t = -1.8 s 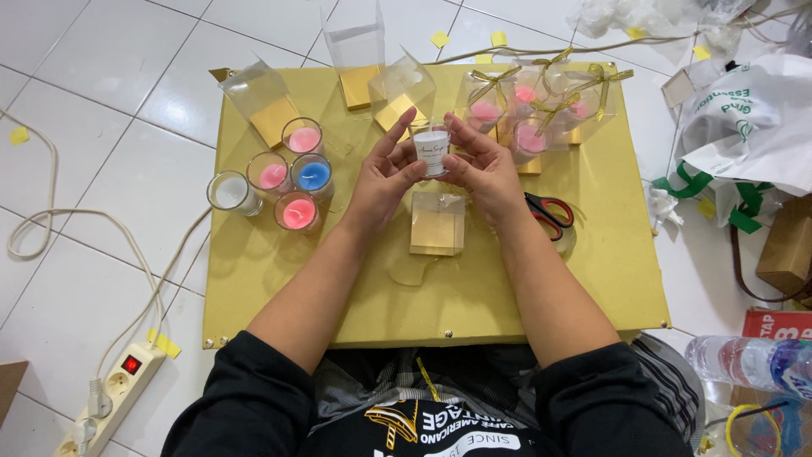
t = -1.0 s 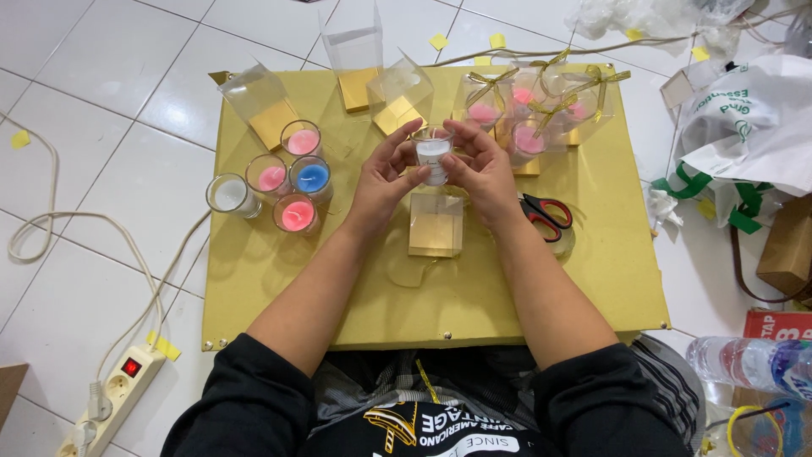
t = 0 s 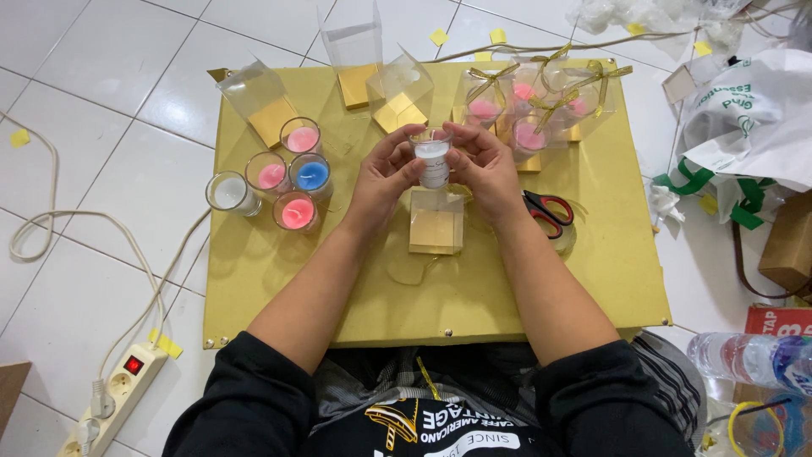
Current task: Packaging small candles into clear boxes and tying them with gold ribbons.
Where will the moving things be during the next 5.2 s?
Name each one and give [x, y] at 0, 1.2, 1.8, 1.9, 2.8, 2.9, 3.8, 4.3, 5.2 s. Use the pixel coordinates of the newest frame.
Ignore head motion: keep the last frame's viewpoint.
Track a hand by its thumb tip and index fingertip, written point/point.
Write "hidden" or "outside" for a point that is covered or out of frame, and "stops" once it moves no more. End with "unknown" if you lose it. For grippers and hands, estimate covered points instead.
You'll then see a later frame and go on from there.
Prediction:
white candle in a labeled glass: [431, 160] [439, 149] [494, 139] [500, 141] [492, 140] [483, 144] [489, 137] [490, 136] [480, 138]
clear box with gold base: [435, 222] [435, 222] [435, 222] [435, 222] [423, 184] [425, 174] [426, 181] [435, 190] [433, 197]
left hand: [427, 162]/[421, 125] [434, 167]/[417, 111] [402, 196]/[407, 209] [406, 195]/[412, 206] [403, 163]/[408, 128] [412, 164]/[410, 126] [425, 167]/[396, 111] [427, 185]/[417, 186] [442, 220]/[449, 178]
right hand: [448, 152]/[449, 123] [441, 165]/[454, 105] [505, 155]/[508, 80] [514, 153]/[508, 81] [501, 157]/[505, 85] [487, 165]/[494, 95] [457, 145]/[497, 101] [459, 141]/[499, 101] [446, 148]/[491, 104]

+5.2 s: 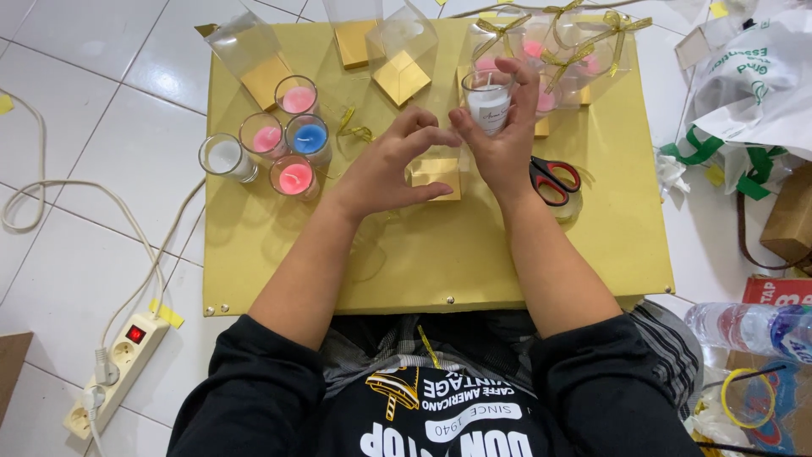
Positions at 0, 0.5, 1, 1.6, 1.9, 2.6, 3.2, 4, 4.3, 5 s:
white candle in a labeled glass: [488, 102] [526, 108] [493, 110] [452, 119] [437, 134] [462, 95] [452, 110] [432, 138] [430, 141] [436, 145]
left hand: [446, 191]/[454, 146] [446, 192]/[430, 147] [447, 191]/[434, 146] [447, 192]/[437, 127] [445, 195]/[436, 115] [453, 184]/[425, 141] [452, 180]/[431, 141] [451, 182]/[425, 135] [451, 179]/[425, 132] [446, 174]/[418, 125]
right hand: [452, 114]/[501, 62] [530, 112]/[538, 49] [476, 146]/[504, 42] [442, 162]/[445, 84] [431, 178]/[429, 104] [456, 123]/[461, 50] [456, 132]/[458, 84] [439, 165]/[454, 106] [442, 160]/[452, 112] [453, 148]/[452, 111]

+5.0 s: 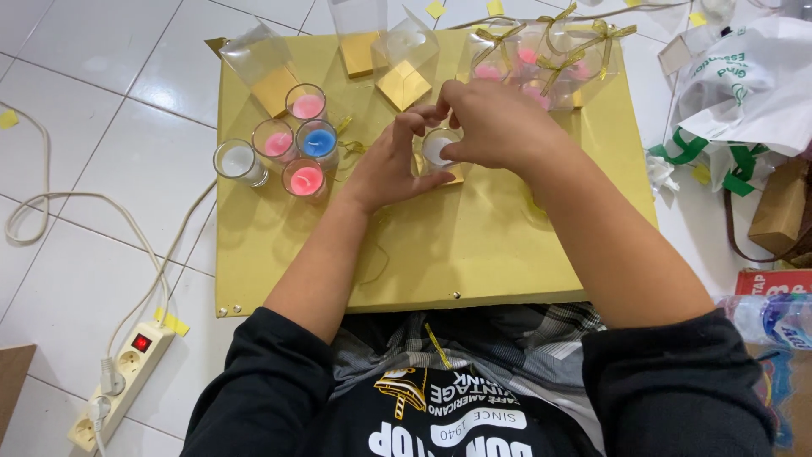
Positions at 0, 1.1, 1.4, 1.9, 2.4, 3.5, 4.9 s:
gold ribbon strand: [350, 143] [350, 143] [350, 143] [350, 143] [350, 143] [350, 143] [405, 138]
tangled gold ribbon: [377, 260] [377, 260] [377, 260] [363, 249] [383, 241] [552, 172] [477, 195]
left hand: [449, 177]/[423, 130] [417, 138]/[405, 121] [395, 129]/[394, 117] [366, 137]/[366, 132] [367, 141]/[361, 141] [517, 191]/[527, 185] [395, 132]/[397, 122]
right hand: [456, 152]/[454, 118] [454, 171]/[471, 140] [455, 161]/[483, 133] [389, 227]/[372, 212] [394, 222]/[385, 211] [572, 121]/[580, 112] [468, 157]/[468, 133]

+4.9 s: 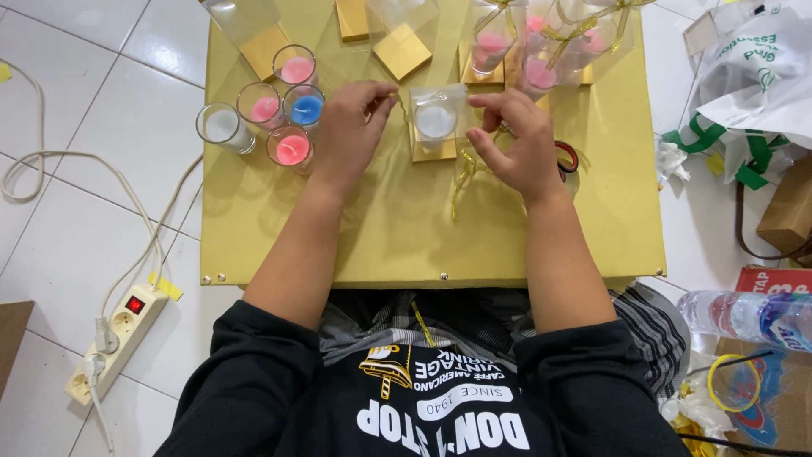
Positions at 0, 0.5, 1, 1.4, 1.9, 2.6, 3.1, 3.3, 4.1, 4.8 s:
gold ribbon strand: [403, 108] [398, 70] [506, 126] [515, 122] [512, 137] [524, 105] [449, 106] [444, 104] [448, 75] [455, 70]
left hand: [392, 100]/[394, 90] [378, 58]/[386, 44] [508, 134]/[519, 98] [492, 135]/[517, 92] [423, 105]/[435, 83] [445, 117]/[443, 83] [439, 109]/[441, 98] [433, 102]/[435, 96] [364, 59]/[352, 38] [362, 76]/[356, 60]
right hand: [469, 131]/[470, 104] [476, 128]/[481, 91] [509, 126]/[508, 128] [519, 125]/[513, 94] [527, 119]/[526, 120] [554, 119]/[559, 63] [467, 97]/[440, 57] [463, 93]/[440, 59] [532, 91]/[548, 78] [623, 51]/[628, 33]

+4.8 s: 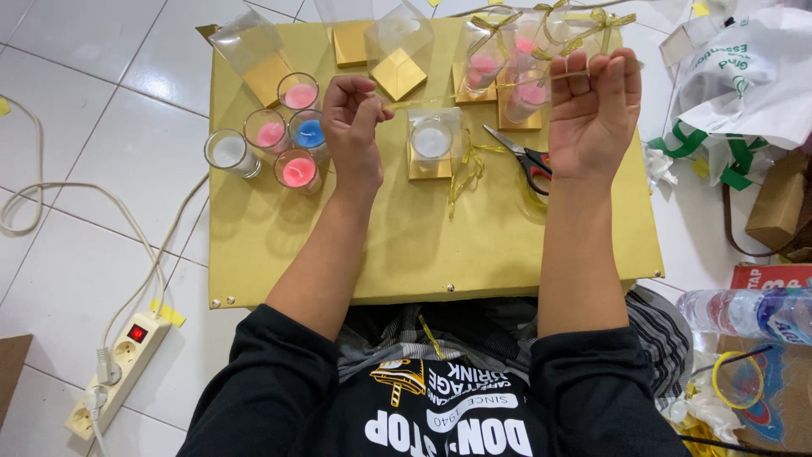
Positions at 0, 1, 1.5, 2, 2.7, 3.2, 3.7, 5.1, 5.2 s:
clear box with gold base: [433, 143] [442, 144] [441, 141] [438, 134] [436, 128] [437, 127] [437, 127] [438, 134] [437, 134]
gold ribbon strand: [467, 93] [477, 118] [464, 119] [475, 110] [445, 131] stops
left hand: [375, 101]/[369, 86] [445, 138]/[432, 127] [435, 133]/[424, 127] [435, 127]/[427, 124] [437, 120]/[435, 119] [441, 127]/[441, 127] [438, 134]/[444, 132] [434, 119]/[426, 112] [429, 117]/[421, 113]
right hand: [621, 69]/[625, 53] [487, 97]/[484, 106] [470, 114]/[473, 120] [481, 104]/[485, 104] [449, 134]/[458, 138] [452, 133]/[461, 139] [452, 133]/[460, 138] [461, 114]/[461, 105] [456, 114]/[451, 110]

